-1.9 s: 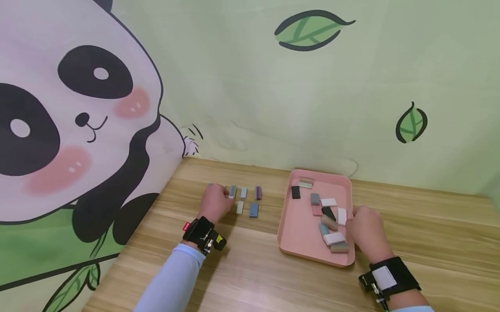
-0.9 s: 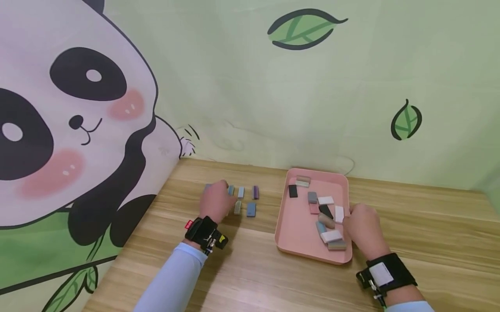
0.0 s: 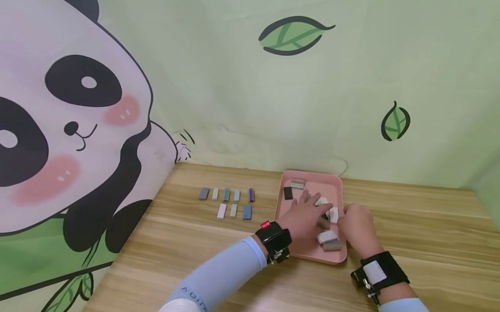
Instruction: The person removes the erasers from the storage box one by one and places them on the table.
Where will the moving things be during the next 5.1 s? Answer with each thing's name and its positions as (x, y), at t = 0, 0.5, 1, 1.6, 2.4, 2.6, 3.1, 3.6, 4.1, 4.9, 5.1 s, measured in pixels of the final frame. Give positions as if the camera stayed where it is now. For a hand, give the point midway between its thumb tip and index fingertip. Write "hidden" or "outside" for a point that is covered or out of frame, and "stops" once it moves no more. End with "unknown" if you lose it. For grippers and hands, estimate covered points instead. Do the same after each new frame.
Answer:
brown eraser: (323, 223) (327, 226) hidden hidden hidden hidden hidden (210, 208) stops
left hand: (318, 213) (315, 226) (308, 220) (253, 176) (212, 197) (213, 199) (221, 188) (284, 189) (311, 221) (304, 226) (297, 220)

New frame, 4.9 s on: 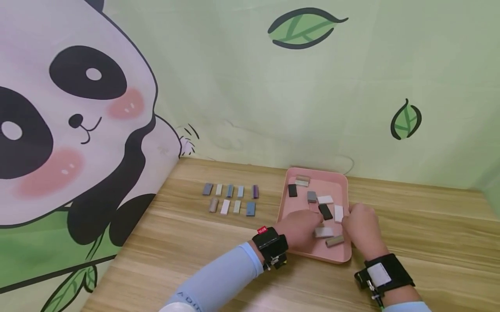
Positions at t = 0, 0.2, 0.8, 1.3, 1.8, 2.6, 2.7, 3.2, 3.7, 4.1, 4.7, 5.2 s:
light blue eraser: hidden hidden (269, 186) (211, 181) hidden hidden hidden (203, 203) stops
long white eraser: (324, 231) (324, 231) (324, 231) (324, 231) (324, 231) (324, 231) (324, 231) (324, 231) (324, 231) (324, 231) (302, 230) (315, 211)
left hand: (309, 224) (302, 219) (267, 184) (213, 178) (206, 197) (220, 184) (231, 181) (275, 193) (274, 201) stops
right hand: (336, 215) (335, 214) (334, 213) (334, 213) (333, 215) (335, 216) (335, 215) (335, 214) (334, 212) (305, 212) (302, 226) (310, 208)

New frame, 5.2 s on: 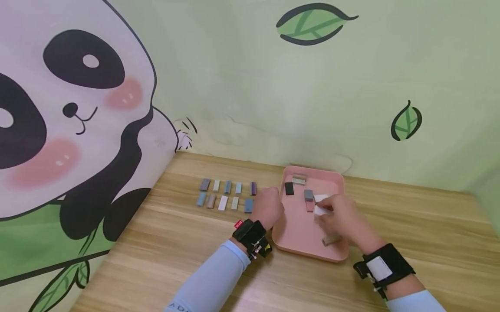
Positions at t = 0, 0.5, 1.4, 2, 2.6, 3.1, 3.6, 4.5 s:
long white eraser: (322, 210) (368, 199) (369, 207) (370, 210) stops
gray-green eraser: (331, 239) (331, 239) (331, 239) (331, 239) (331, 239) (327, 240) (323, 237) (394, 204)
right hand: (310, 207) (353, 197) (356, 207) (323, 199) (316, 232) (317, 233) (311, 232) (376, 201)

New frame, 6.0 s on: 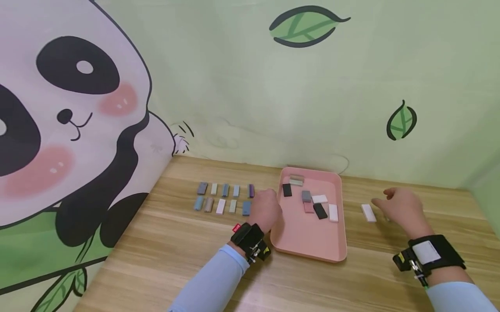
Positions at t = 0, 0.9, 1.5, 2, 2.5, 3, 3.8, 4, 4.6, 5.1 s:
blue-gray eraser: (306, 196) hidden hidden (311, 189) (363, 182) (403, 203) (400, 209) (400, 209) (403, 212) (405, 215)
right hand: (364, 194) (295, 194) (294, 195) (299, 187) (346, 180) (383, 199) (382, 205) (383, 205) (339, 179) (304, 191)

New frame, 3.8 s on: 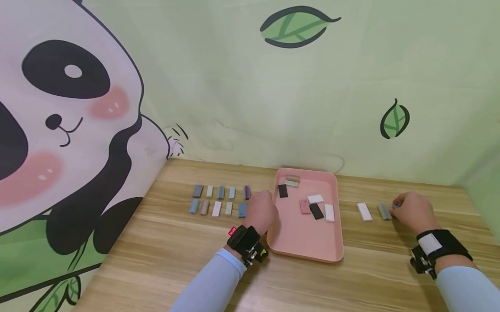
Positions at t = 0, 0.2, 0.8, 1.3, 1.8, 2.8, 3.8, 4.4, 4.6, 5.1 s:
white eraser: (316, 198) (316, 198) (316, 198) (316, 198) (312, 199) (326, 183) (417, 207) (413, 208) (415, 210) (420, 214)
right hand: (377, 203) (378, 204) (334, 179) (300, 191) (300, 195) (315, 182) (401, 202) (398, 202) (387, 192) (314, 188)

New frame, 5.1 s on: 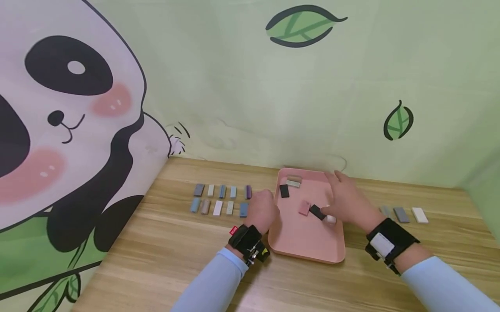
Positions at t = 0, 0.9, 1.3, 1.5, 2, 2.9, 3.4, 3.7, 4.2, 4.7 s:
black eraser: (317, 211) (311, 210) (311, 210) (310, 207) (341, 190) (440, 205) (434, 210) (434, 210) (435, 213) (436, 216)
right hand: (315, 188) (304, 210) (301, 208) (302, 206) (327, 187) (418, 201) (415, 206) (414, 207) (368, 177) (287, 183)

